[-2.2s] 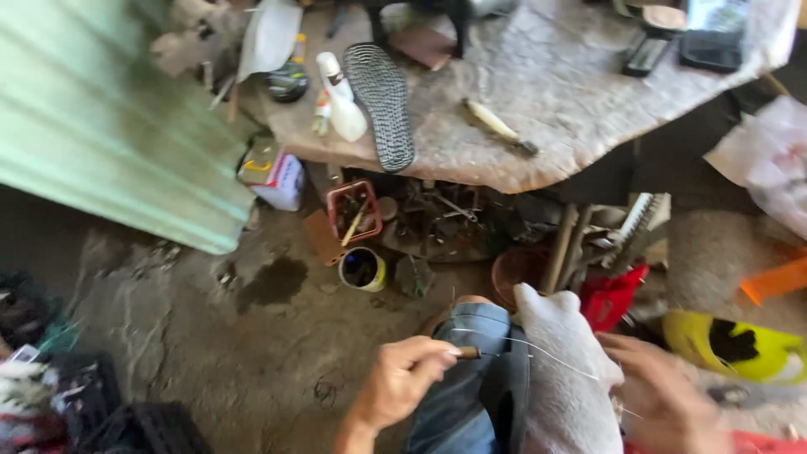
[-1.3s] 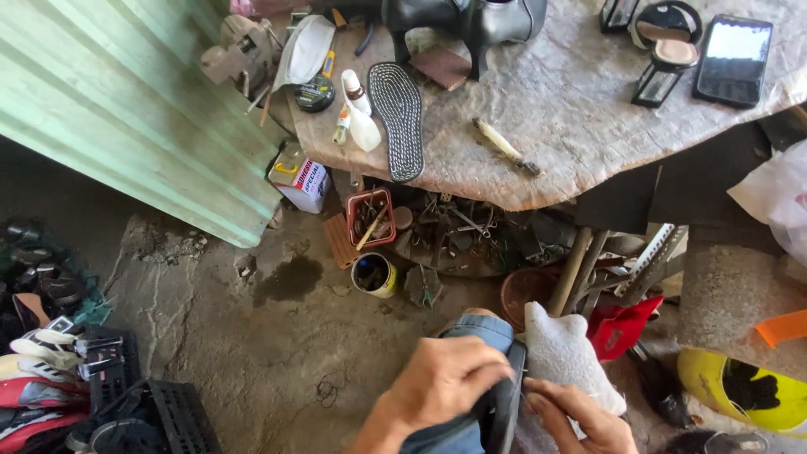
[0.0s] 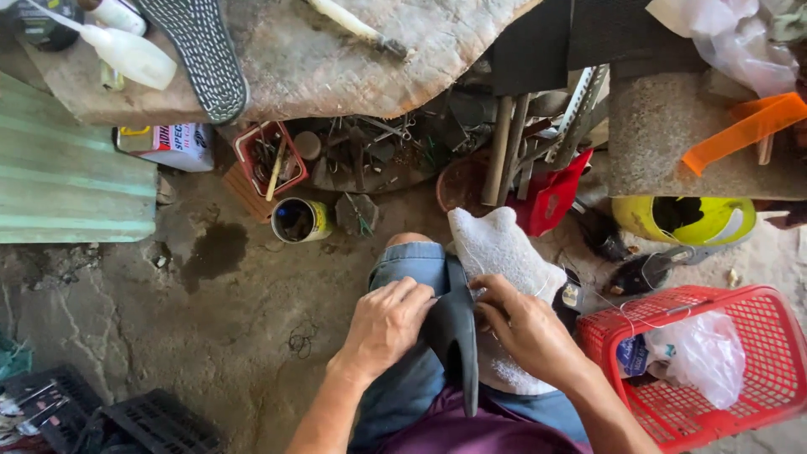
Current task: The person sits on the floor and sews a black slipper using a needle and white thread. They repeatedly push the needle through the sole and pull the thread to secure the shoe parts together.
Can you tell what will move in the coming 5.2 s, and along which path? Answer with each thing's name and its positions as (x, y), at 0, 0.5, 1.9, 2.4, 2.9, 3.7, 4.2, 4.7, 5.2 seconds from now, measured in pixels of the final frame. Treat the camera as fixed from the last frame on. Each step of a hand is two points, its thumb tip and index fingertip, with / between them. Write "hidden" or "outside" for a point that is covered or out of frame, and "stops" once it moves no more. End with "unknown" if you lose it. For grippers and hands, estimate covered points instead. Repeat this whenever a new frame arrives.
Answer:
black slide slipper: (454, 330) (470, 333) (449, 354) (483, 338) (472, 342) (477, 343) (477, 330) (493, 330) (527, 336)
wooden-handled sewing awl needle: hidden (483, 299) (381, 299) (264, 320) (264, 333) (263, 355) hidden hidden hidden
white thread: (485, 280) (516, 299) (425, 317) (366, 297) (378, 306) (358, 308) (422, 310) (436, 320) (467, 304)
left hand: (433, 298)/(421, 306) (444, 303)/(452, 295) (395, 311)/(408, 326) (222, 351)/(237, 325) (270, 353)/(241, 337) (246, 354)/(250, 342) (381, 333)/(373, 303) (396, 338)/(398, 339) (388, 354)/(392, 321)
right hand: (481, 307)/(473, 290) (502, 321)/(488, 308) (432, 409)/(454, 328) (491, 366)/(523, 301) (469, 380)/(493, 307) (471, 389)/(505, 309) (481, 379)/(504, 359) (507, 363)/(519, 323) (581, 367)/(567, 339)

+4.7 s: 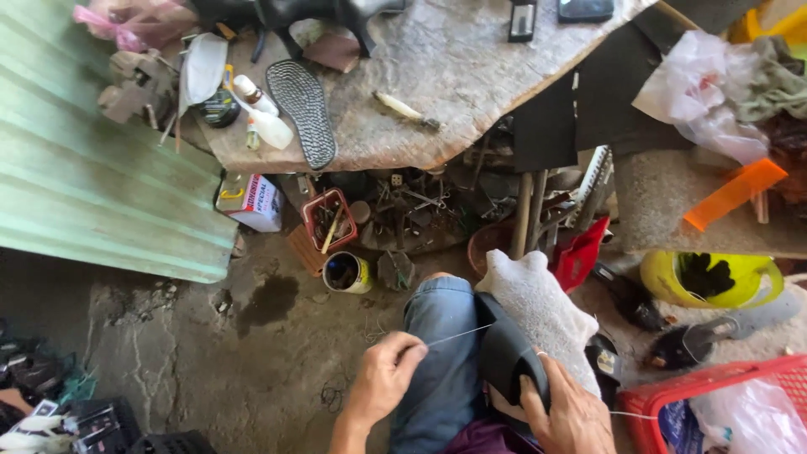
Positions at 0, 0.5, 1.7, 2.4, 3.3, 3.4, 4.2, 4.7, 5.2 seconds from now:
black slide slipper: (509, 353) (542, 364) (545, 371) (533, 373) (490, 358) (491, 357) (480, 368) (488, 366) (484, 380)
wooden-handled sewing awl needle: hidden hidden (547, 338) (511, 348) (487, 329) (483, 331) (466, 351) hidden hidden
white thread: (456, 335) (481, 313) (513, 317) (513, 317) (588, 380) (589, 381) (571, 388) (574, 387) (530, 397)
left hand: (421, 346)/(423, 350) (413, 348)/(418, 322) (525, 359)/(544, 338) (490, 354)/(513, 335) (483, 331)/(496, 324) (479, 333)/(490, 327) (478, 359)/(447, 364) (463, 350)/(481, 337) (459, 355)/(476, 347)
right hand: (523, 385)/(535, 351) (595, 393)/(581, 368) (608, 371)/(593, 363) (571, 398)/(564, 357) (517, 413)/(519, 350) (518, 404)/(516, 352) (512, 441)/(503, 364) (517, 439)/(514, 361) (597, 433)/(588, 397)

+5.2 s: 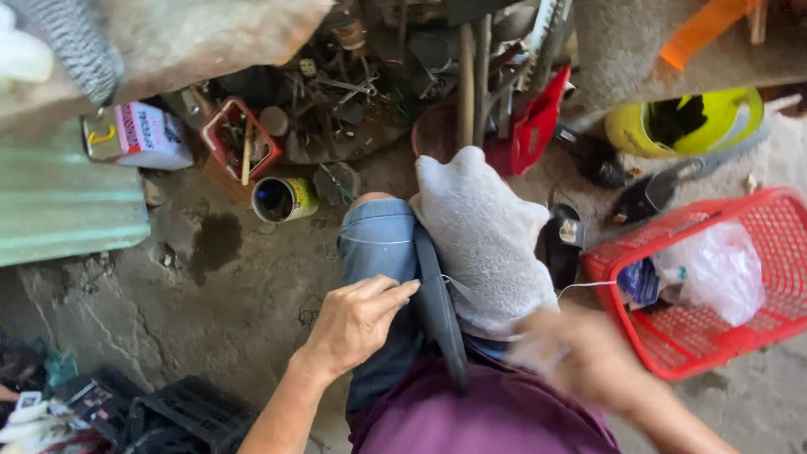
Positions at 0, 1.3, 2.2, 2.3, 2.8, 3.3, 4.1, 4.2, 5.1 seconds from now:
black slide slipper: (438, 305) (438, 305) (438, 305) (433, 302) (482, 291) (465, 282) (450, 298) (449, 304) (475, 292)
wooden-handled sewing awl needle: hidden (320, 330) (371, 318) (367, 317) (449, 284) (259, 347) (416, 316) (415, 310) (421, 294)
white thread: (485, 315) (374, 306) (391, 304) (385, 305) (450, 258) (367, 286) (427, 276) (439, 276) (439, 279)
left hand: (398, 297)/(416, 284) (361, 331)/(323, 342) (373, 319)/(353, 344) (368, 318)/(352, 344) (443, 274)/(441, 259) (284, 350)/(281, 356) (403, 302)/(397, 274) (410, 302)/(415, 290) (423, 306)/(426, 277)
right hand: (555, 339)/(546, 301) (483, 312)/(471, 287) (466, 352)/(476, 322) (428, 383)/(453, 295) (526, 329)/(548, 349) (500, 305)/(531, 322) (492, 363)/(525, 359) (537, 338)/(555, 346) (535, 331)/(538, 332)

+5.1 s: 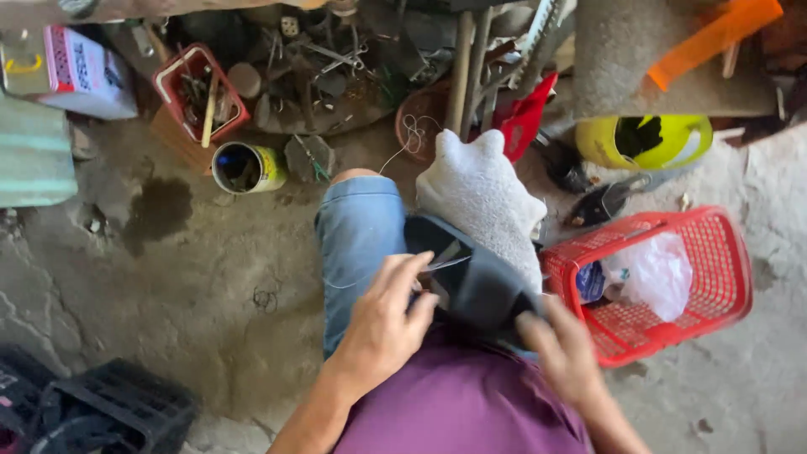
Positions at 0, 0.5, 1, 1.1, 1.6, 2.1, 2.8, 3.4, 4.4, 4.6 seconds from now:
black slide slipper: (474, 280) (499, 283) (499, 283) (496, 284) (494, 284) (495, 283) (493, 284) (449, 281) (447, 289) (447, 289)
wooden-handled sewing awl needle: (426, 277) (486, 276) (476, 277) (476, 283) (529, 295) (506, 273) (500, 272) (407, 273) (410, 274) hidden
white thread: (444, 264) (458, 265) (507, 257) (502, 258) (577, 252) (577, 252) (577, 252) (605, 232) (544, 255) (553, 258)
left hand: (427, 290)/(432, 261) (463, 309)/(480, 282) (481, 289)/(473, 259) (473, 290)/(470, 266) (515, 323)/(520, 290) (486, 301)/(506, 275) (484, 295)/(502, 274) (402, 273)/(412, 261) (407, 283)/(415, 270) (416, 279)/(423, 272)
right hand: (521, 321)/(523, 321) (555, 283)/(546, 287) (555, 281)/(538, 276) (554, 284)/(537, 276) (556, 284)/(537, 272) (556, 281)/(540, 278) (552, 295)/(538, 282) (467, 339)/(477, 283) (531, 312)/(540, 321) (514, 274)/(519, 248)

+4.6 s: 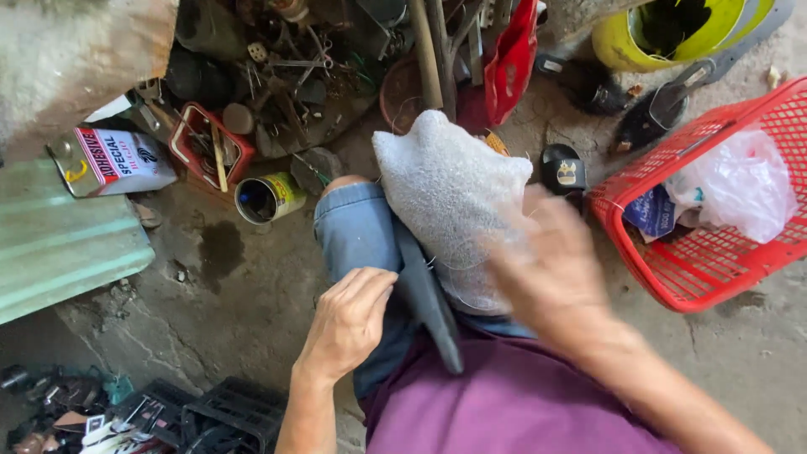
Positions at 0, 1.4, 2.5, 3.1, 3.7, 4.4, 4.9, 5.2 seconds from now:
black slide slipper: (426, 296) (426, 296) (426, 296) (426, 296) (414, 283) (425, 275) (406, 285) (409, 292)
wooden-handled sewing awl needle: hidden hidden hidden (327, 309) (394, 292) (385, 301) (308, 339) (334, 297)
white thread: (454, 267) (390, 326) (393, 270) (313, 287) (337, 287) (323, 299) (292, 320) (355, 288)
left hand: (386, 290)/(393, 281) (407, 306)/(394, 292) (408, 301)/(393, 287) (360, 318)/(323, 335) (381, 291)/(391, 261) (384, 297)/(380, 280) (346, 324)/(332, 349) (362, 282)/(355, 299)
right hand: (491, 259)/(482, 233) (485, 313)/(473, 318) (452, 299)/(436, 269) (493, 331)/(473, 322) (442, 340)/(446, 269) (483, 314)/(480, 283) (457, 338)/(458, 289) (543, 283)/(560, 316)

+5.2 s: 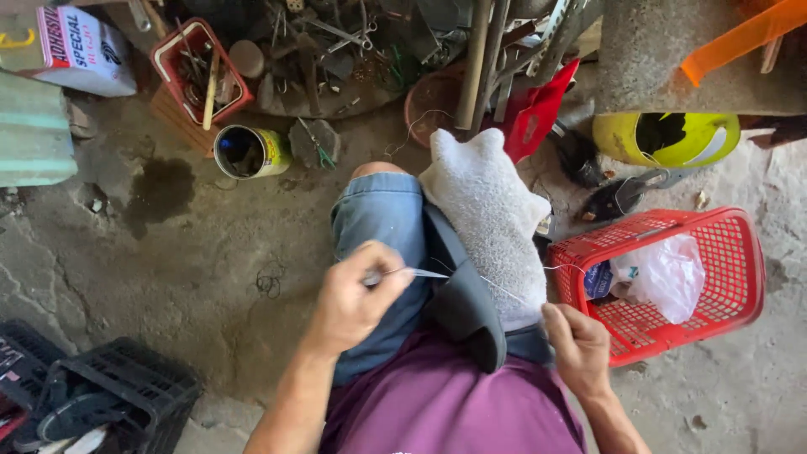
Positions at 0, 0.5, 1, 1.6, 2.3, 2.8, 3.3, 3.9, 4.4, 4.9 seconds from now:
black slide slipper: (464, 293) (464, 293) (521, 292) (528, 294) (519, 297) (507, 295) (478, 286) (465, 300) (465, 300) (494, 293)
wooden-handled sewing awl needle: (373, 276) (380, 269) (474, 269) (510, 304) (498, 269) (403, 314) (61, 355) (423, 306) (419, 289) (445, 272)
white thread: (431, 274) (433, 269) (505, 263) (399, 278) (509, 267) (471, 289) (272, 305) (441, 278) (527, 299) (480, 269)
left hand: (407, 269)/(395, 284) (420, 259)/(407, 268) (493, 263)/(501, 247) (524, 294)/(545, 271) (498, 273)/(492, 271) (431, 320)/(431, 300) (105, 362)/(92, 354) (423, 299)/(430, 296) (442, 286)/(454, 287) (442, 297)/(447, 271)
right hand: (545, 313)/(553, 345) (486, 365)/(504, 306) (564, 293)/(545, 276) (564, 295)/(550, 301) (557, 303)/(544, 306) (545, 323)/(542, 314) (517, 325)/(523, 313) (516, 345)/(519, 341) (590, 328)/(604, 352) (552, 313)/(541, 307)

